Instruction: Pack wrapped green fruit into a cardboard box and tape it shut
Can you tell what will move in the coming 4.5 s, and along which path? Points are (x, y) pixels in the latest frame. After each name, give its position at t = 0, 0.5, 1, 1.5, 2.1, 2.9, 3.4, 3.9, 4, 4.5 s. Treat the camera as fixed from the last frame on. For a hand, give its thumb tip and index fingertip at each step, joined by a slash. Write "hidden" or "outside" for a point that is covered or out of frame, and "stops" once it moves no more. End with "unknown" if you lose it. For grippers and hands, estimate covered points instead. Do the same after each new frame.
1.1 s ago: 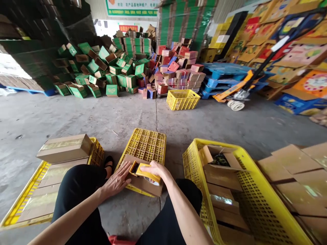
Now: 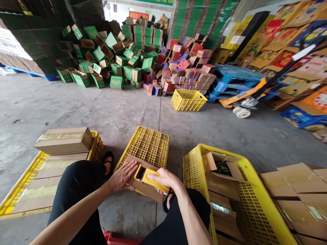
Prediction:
brown cardboard box: (145, 178) (144, 178) (144, 177) (144, 178) (143, 177) (142, 178) (142, 177) (136, 174) stops
yellow tape dispenser: (152, 180) (153, 179) (159, 183) (160, 185) (163, 186) (164, 189) (169, 190) (158, 187) (158, 186) (165, 189)
left hand: (134, 191)/(138, 166) (137, 190)/(140, 169) (136, 191)/(140, 170) (138, 192)/(143, 173) (141, 195)/(147, 175) (144, 198)/(150, 178) (144, 198)/(151, 179) (137, 192)/(144, 173) (139, 195)/(146, 173) (140, 196)/(147, 173)
right hand: (148, 176)/(155, 183) (149, 174)/(153, 181) (155, 179)/(160, 185) (156, 181)/(162, 188) (159, 183)/(165, 191) (160, 185)/(166, 191) (165, 186)/(173, 194) (155, 183)/(160, 192) (155, 182)/(160, 191) (161, 183)/(165, 192)

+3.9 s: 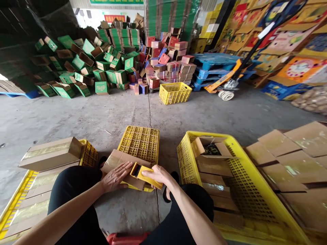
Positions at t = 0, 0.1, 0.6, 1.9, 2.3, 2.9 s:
yellow tape dispenser: (147, 176) (147, 175) (153, 176) (157, 178) (157, 179) (164, 183)
left hand: (129, 186)/(133, 167) (132, 188)/(135, 167) (133, 189)/(136, 166) (139, 191)/(142, 169) (142, 192)/(145, 171) (142, 192)/(146, 173)
right hand: (143, 173)/(149, 180) (143, 172)/(149, 179) (149, 172)/(154, 180) (154, 175)/(160, 181) (153, 175)/(160, 182) (160, 181)/(167, 187)

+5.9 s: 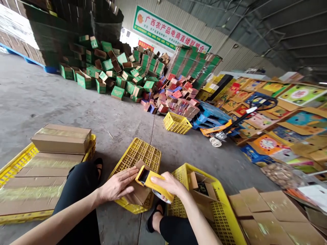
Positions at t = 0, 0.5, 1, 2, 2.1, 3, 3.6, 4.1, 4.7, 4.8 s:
brown cardboard box: (137, 184) (142, 187) (145, 190) (149, 193) (150, 194) (150, 195) (154, 198) (152, 192) (154, 194) (153, 195)
yellow tape dispenser: (154, 184) (159, 191) (164, 197) (169, 204) (170, 205) (169, 206) (176, 210) (200, 224) (215, 231) (211, 232)
left hand: (131, 190)/(139, 174) (134, 201)/(142, 177) (137, 204)/(145, 180) (141, 212)/(152, 186) (142, 213)/(153, 187) (146, 216)/(156, 190) (146, 220)/(158, 193) (144, 208)/(156, 188) (146, 211)/(159, 191) (145, 211)/(159, 191)
right hand: (151, 178)/(157, 189) (156, 183)/(161, 195) (162, 189)/(167, 196) (166, 196)/(171, 202) (167, 197)/(173, 207) (165, 197)/(172, 205) (171, 202)/(177, 211) (194, 215)/(202, 229) (209, 224)/(215, 232) (206, 222)/(212, 231)

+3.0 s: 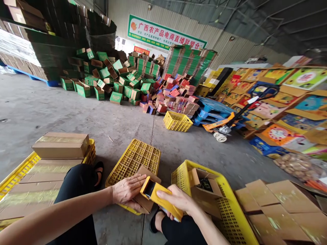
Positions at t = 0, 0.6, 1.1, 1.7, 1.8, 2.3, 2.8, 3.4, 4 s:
brown cardboard box: (143, 189) (147, 192) (144, 186) (146, 188) (146, 189) (146, 189) (146, 190) (135, 183) (131, 180)
yellow tape dispenser: (161, 198) (167, 201) (190, 213) (203, 217) (200, 220) (194, 222) (180, 215) (160, 200) (153, 193)
left hand: (139, 209)/(149, 184) (140, 214)/(150, 187) (138, 203)/(148, 182) (140, 205)/(151, 185) (139, 205)/(150, 185) (139, 208)/(151, 188) (139, 207)/(151, 186) (130, 174)/(134, 166) (136, 184)/(144, 170)
right hand: (157, 190)/(164, 197) (160, 193)/(168, 202) (184, 205)/(194, 218) (196, 210)/(205, 220) (194, 209)/(203, 219) (187, 212)/(197, 225) (175, 208)/(184, 223) (157, 193)/(162, 202) (151, 188)/(155, 198)

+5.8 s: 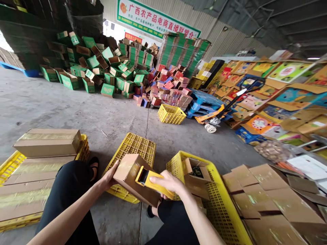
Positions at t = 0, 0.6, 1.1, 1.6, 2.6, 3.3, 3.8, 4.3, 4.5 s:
yellow tape dispenser: (154, 182) (134, 171) (134, 174) (136, 174) (139, 175) (142, 178) (143, 179) (142, 179) (149, 183)
left hand: (119, 159)/(127, 169) (112, 163)/(116, 163) (123, 182)/(126, 163) (122, 183)/(125, 162) (126, 189)/(130, 166) (125, 189)/(130, 166) (127, 190)/(133, 169) stops
right hand: (149, 180)/(157, 187) (129, 168)/(135, 176) (131, 170)/(135, 177) (133, 171)/(137, 179) (136, 171)/(140, 179) (139, 174)/(143, 181) (139, 175)/(143, 182) (141, 176)/(145, 184) (146, 179)/(150, 187)

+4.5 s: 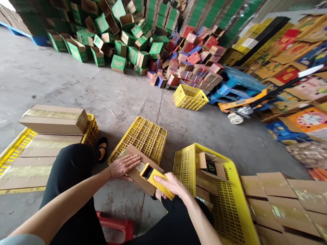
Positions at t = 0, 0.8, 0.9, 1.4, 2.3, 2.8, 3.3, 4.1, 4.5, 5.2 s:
brown cardboard box: (139, 169) (137, 168) (138, 169) (137, 169) (137, 168) (138, 167) (138, 168) (138, 170) (138, 169) (130, 161)
yellow tape dispenser: (157, 180) (156, 181) (156, 182) (162, 186) (163, 188) (164, 187) (165, 190) (168, 193) (172, 195) (158, 184)
left hand: (133, 182)/(140, 161) (135, 187)/(145, 168) (135, 187)/(145, 168) (135, 186)/(145, 169) (137, 186)/(147, 170) (138, 187)/(148, 171) (141, 189)/(150, 176) (140, 190)/(150, 178) (141, 191)/(151, 178) (135, 190)/(147, 169)
right hand: (154, 176)/(158, 185) (152, 178)/(158, 186) (153, 179)/(157, 187) (157, 182)/(163, 191) (160, 185)/(165, 194) (161, 183)/(165, 194) (162, 184)/(166, 193) (165, 189)/(167, 198) (170, 192)/(173, 200) (155, 180)/(158, 188)

